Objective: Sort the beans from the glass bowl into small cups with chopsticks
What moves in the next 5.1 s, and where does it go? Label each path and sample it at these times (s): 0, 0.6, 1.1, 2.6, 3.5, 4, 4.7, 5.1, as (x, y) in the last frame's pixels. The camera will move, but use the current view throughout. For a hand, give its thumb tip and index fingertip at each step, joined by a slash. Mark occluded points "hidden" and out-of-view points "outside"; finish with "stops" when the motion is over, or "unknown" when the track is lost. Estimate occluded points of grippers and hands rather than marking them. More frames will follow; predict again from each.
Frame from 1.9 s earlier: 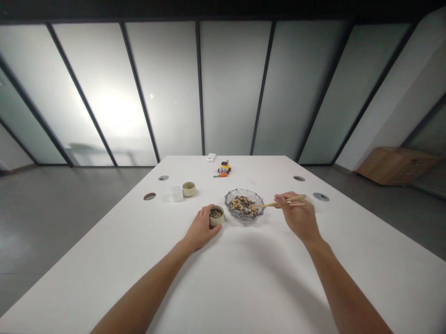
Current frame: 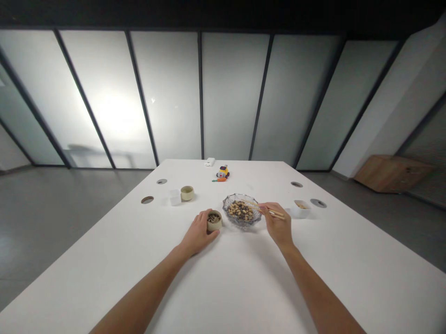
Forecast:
wooden chopsticks: (267, 211) (268, 210) (263, 211) (271, 214) (273, 213) (278, 211) (279, 210) (267, 208)
right hand: (263, 205)/(259, 208) (262, 204)/(258, 208) (268, 202)/(263, 208) (267, 207)/(267, 214) (264, 210)/(265, 215) (271, 203)/(270, 210) (273, 200)/(271, 206) (256, 203)/(260, 211)

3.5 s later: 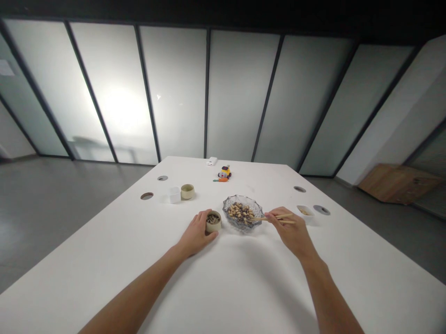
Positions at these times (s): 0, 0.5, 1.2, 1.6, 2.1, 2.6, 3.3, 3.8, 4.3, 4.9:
wooden chopsticks: (275, 218) (280, 216) (281, 215) (268, 213) (271, 209) (274, 206) (265, 212) (276, 213) (263, 215) (261, 217)
right hand: (266, 214)/(266, 220) (273, 208)/(272, 215) (276, 204)/(273, 211) (258, 206)/(261, 215) (260, 204)/(264, 212) (264, 200)/(266, 207) (258, 208)/(260, 214) (269, 206)/(267, 211) (258, 210)/(255, 213) (259, 209)/(256, 213)

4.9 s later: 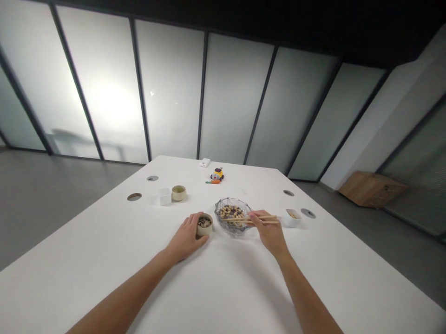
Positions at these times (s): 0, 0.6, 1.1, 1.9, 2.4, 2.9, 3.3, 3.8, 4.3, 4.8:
wooden chopsticks: (252, 220) (262, 216) (247, 219) (252, 220) (245, 223) (248, 221) (245, 224) (253, 218) (253, 220) (250, 221)
right hand: (251, 212)/(248, 216) (260, 208)/(256, 213) (242, 216)/(240, 220) (251, 214)/(246, 221) (243, 220)/(240, 224) (246, 218)/(243, 222) (242, 220)/(240, 225) (259, 211)/(253, 216) (250, 215)/(247, 219) (248, 217)/(246, 220)

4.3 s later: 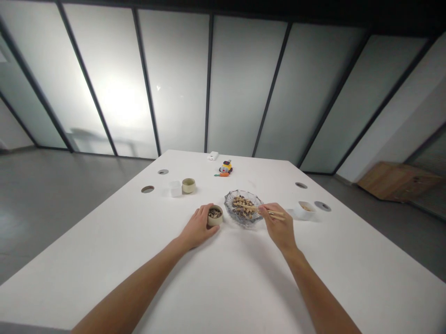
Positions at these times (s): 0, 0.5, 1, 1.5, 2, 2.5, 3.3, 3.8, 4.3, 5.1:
wooden chopsticks: (263, 212) (260, 212) (258, 213) (257, 213) (260, 214) (262, 211) (266, 217) (269, 212) (285, 209) (279, 206)
right hand: (260, 207)/(257, 210) (258, 208)/(255, 212) (257, 209)/(255, 213) (257, 209)/(255, 214) (259, 208)/(257, 213) (263, 207)/(260, 212) (263, 208)/(261, 216) (270, 205)/(266, 211) (286, 195)/(280, 206) (273, 195)/(268, 203)

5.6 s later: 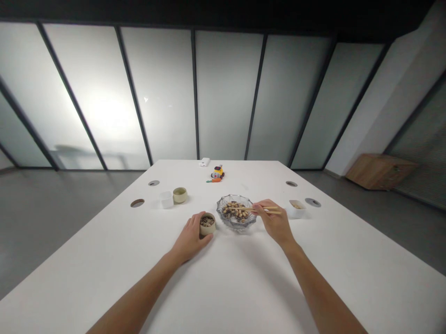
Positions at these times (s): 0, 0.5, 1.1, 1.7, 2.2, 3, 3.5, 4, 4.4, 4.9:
wooden chopsticks: (259, 210) (252, 214) (250, 215) (249, 209) (260, 208) (264, 207) (254, 212) (253, 211) (258, 208) (255, 206)
right hand: (254, 203)/(252, 210) (249, 208)/(247, 214) (253, 206)/(248, 213) (244, 203)/(244, 209) (259, 195)/(257, 207) (257, 199)/(254, 207) (248, 207)/(247, 212) (254, 202)/(251, 209) (253, 198)/(252, 204) (253, 199)/(252, 205)

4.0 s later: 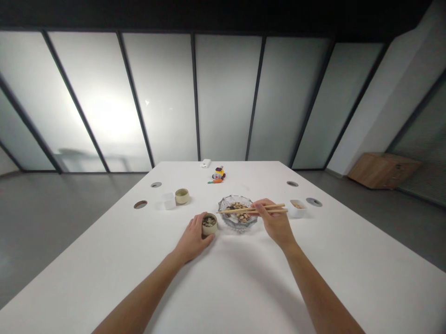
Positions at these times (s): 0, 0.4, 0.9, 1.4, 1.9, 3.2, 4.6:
wooden chopsticks: (254, 211) (259, 207) (257, 206) (257, 215) (228, 232) (271, 210) (268, 207)
small beige ceramic cup with beans: (209, 225) (209, 225) (209, 225) (198, 217) (192, 215) (204, 224) (204, 224)
left hand: (211, 236)/(210, 216) (211, 235)/(211, 215) (211, 235)/(211, 215) (203, 223)/(195, 206) (197, 220)/(188, 206) (206, 234)/(201, 210) (206, 234)/(202, 211)
right hand: (255, 202)/(252, 209) (254, 198)/(253, 204) (255, 200)/(254, 205) (256, 211)/(250, 215) (223, 236)/(222, 238) (266, 199)/(263, 207) (268, 198)/(263, 205)

